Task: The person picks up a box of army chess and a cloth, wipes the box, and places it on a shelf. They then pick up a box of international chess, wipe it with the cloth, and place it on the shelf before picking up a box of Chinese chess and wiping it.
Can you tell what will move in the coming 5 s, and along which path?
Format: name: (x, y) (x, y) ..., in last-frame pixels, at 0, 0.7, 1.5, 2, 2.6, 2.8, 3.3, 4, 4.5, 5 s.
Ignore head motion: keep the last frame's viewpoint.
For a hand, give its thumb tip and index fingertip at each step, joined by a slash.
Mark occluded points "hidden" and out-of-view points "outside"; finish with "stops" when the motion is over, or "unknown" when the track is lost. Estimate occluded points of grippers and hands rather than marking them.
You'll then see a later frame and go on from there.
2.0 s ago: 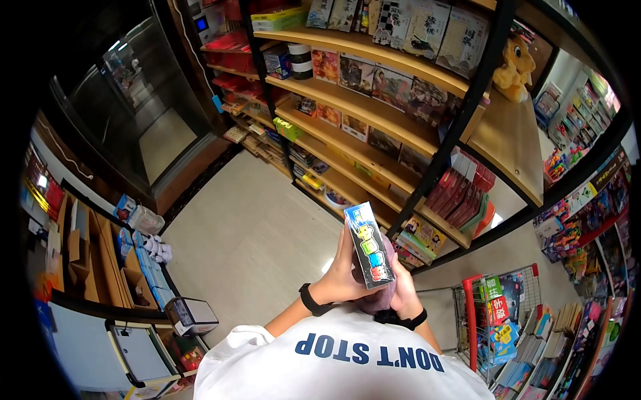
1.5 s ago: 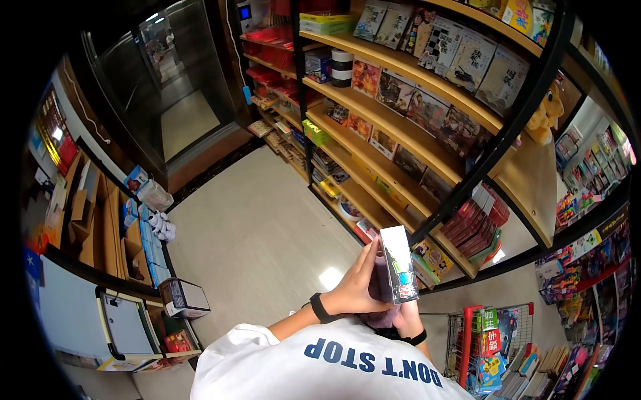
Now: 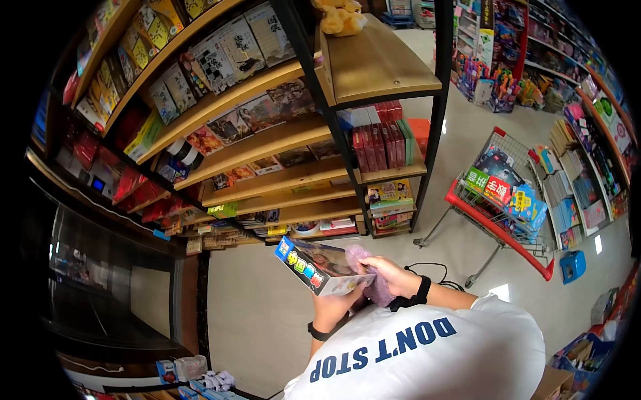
Chinese chess box: (322, 266) (345, 289) (532, 258) (543, 251) (541, 239) (536, 244) (551, 234) (492, 266) (344, 333) (308, 338)
purple cloth: (372, 278) (399, 302) (546, 282) (544, 281) (546, 271) (541, 277) hidden hidden (404, 339) (361, 336)
left hand: (362, 284)/(348, 272) (376, 314)/(364, 295) (534, 273)/(527, 259) (561, 262)/(552, 243) (559, 246)/(554, 233) (555, 250)/(550, 237) (569, 252)/(558, 213) (508, 300)/(474, 266) (339, 355)/(335, 341) (291, 361)/(288, 345)
right hand: (360, 259)/(358, 270) (391, 280)/(382, 283) (546, 264)/(535, 267) (543, 246)/(534, 247) (543, 243)/(532, 245) (538, 249)/(529, 250) (546, 246)/(534, 250) (491, 261)/(469, 271) (387, 300)/(371, 310) (350, 320)/(338, 319)

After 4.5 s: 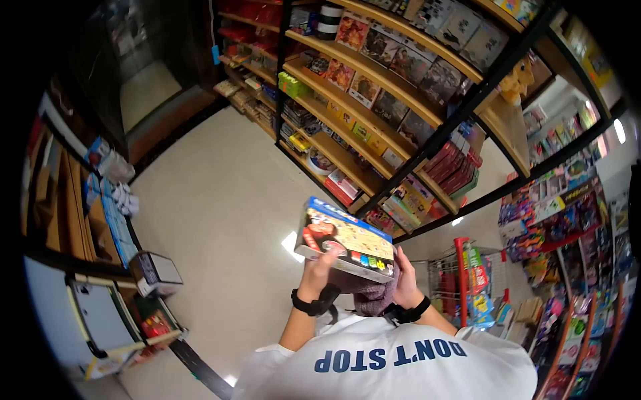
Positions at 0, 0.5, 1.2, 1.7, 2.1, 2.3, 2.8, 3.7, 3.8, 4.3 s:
Chinese chess box: (346, 241) (315, 212) (369, 105) (315, 80) (284, 74) (280, 77) (294, 68) (304, 24) (302, 23) (328, 15)
purple cloth: (376, 293) (353, 258) (401, 142) (340, 122) (304, 115) (306, 113) (321, 104) (317, 65) (316, 56) (349, 31)
left hand: (334, 252)/(338, 239) (274, 219)/(277, 207) (342, 121)/(335, 116) (287, 95)/(285, 91) (258, 86)/(259, 82) (254, 95)/(255, 91) (266, 86)/(267, 85) (278, 38)/(278, 36) (277, 41)/(278, 38) (294, 35)/(301, 33)
right hand: (399, 249)/(375, 246) (363, 234)/(344, 228) (404, 143)/(389, 128) (344, 113)/(341, 106) (309, 106)/(307, 101) (307, 104)/(306, 99) (323, 92)/(323, 90) (333, 50)/(336, 52) (334, 42)/(337, 44) (361, 18)/(361, 21)

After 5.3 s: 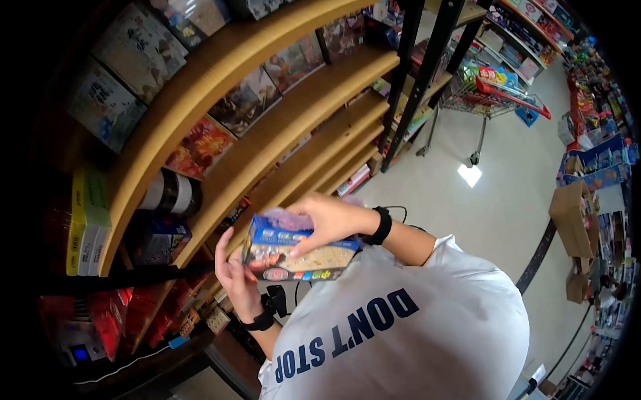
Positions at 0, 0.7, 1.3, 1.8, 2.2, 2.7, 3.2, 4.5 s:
Chinese chess box: (298, 253) (375, 112) (223, 96) (186, 12) (183, 12) (189, 5) stops
purple cloth: (287, 218) (276, 193) (257, 147) (268, 75) (256, 60) (290, 62) (410, 149) (541, 258)
left hand: (233, 254)/(228, 230) (215, 298)/(216, 287) (183, 195)/(184, 175) (168, 47)/(175, 47) (173, 40)/(160, 51) (211, 26)/(190, 15) unknown
right hand: (299, 252)/(293, 225) (395, 115)/(395, 95) (206, 106)/(218, 60) (219, 19)/outside (215, 2)/outside (291, 17)/outside (412, 116)/(399, 103) (563, 247)/(564, 236)

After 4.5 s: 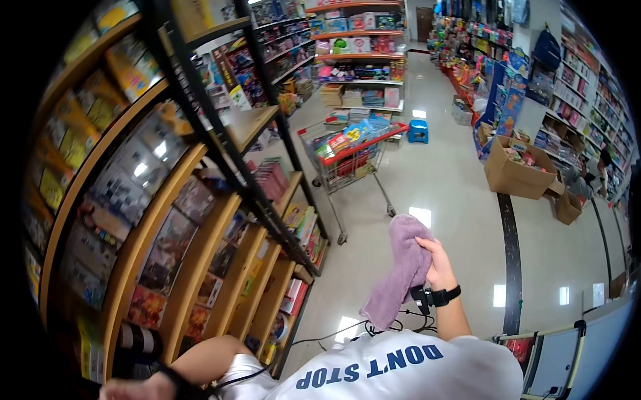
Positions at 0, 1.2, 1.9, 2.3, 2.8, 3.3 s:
purple cloth: (400, 268) (463, 154) (494, 176) (462, 121) (402, 86) (328, 81)
right hand: (419, 238)/(413, 229) (476, 143)/(475, 144) (499, 171)/(499, 175) (467, 115)/(468, 118) (402, 79)/(402, 82) (326, 78)/(327, 80)

